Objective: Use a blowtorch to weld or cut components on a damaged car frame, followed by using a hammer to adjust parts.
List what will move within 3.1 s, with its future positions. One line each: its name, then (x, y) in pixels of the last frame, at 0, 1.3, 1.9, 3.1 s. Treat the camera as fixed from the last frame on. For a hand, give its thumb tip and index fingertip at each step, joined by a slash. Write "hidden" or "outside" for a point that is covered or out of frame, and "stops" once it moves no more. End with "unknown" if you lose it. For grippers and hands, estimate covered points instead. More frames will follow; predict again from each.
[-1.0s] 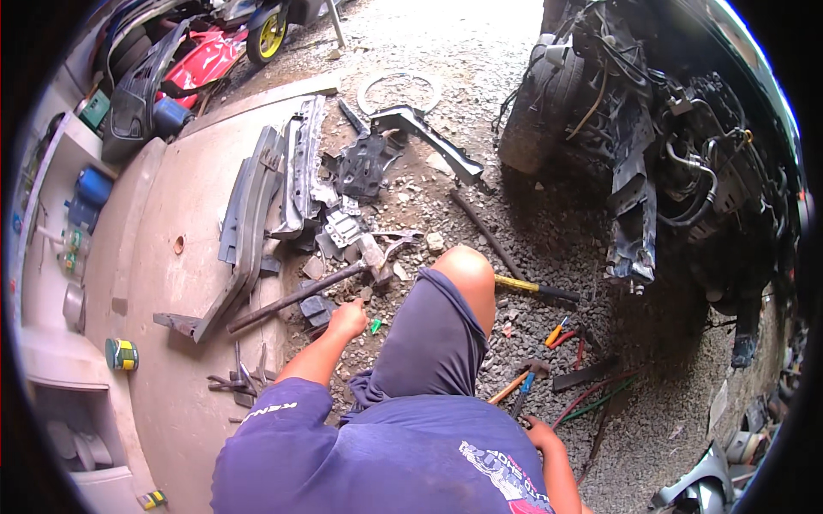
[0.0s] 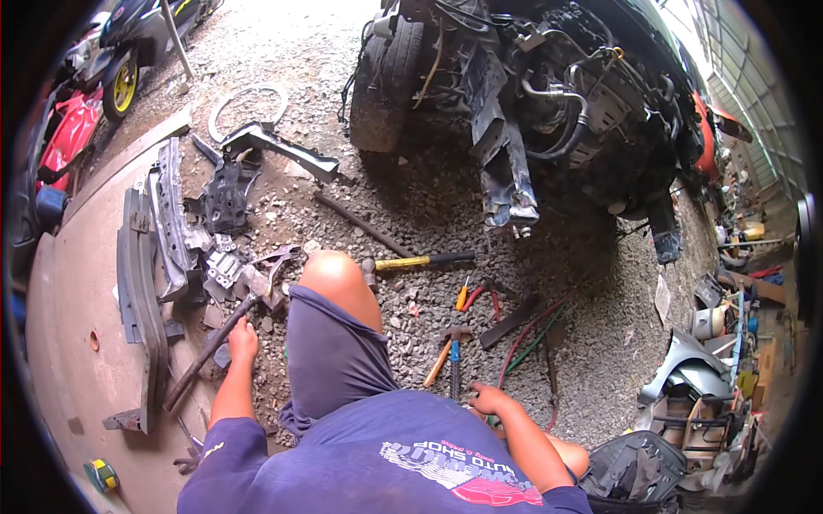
long black metal beam: (630, 506) (630, 506) (630, 506) (674, 492)
left hand: (250, 323)/(249, 316) (271, 275)/(253, 259) (370, 335)/(394, 315) (639, 379)/(610, 366)
right hand: (467, 403)/(472, 385) (462, 403)/(463, 384) (470, 401)/(472, 378) (630, 490)/(624, 486)

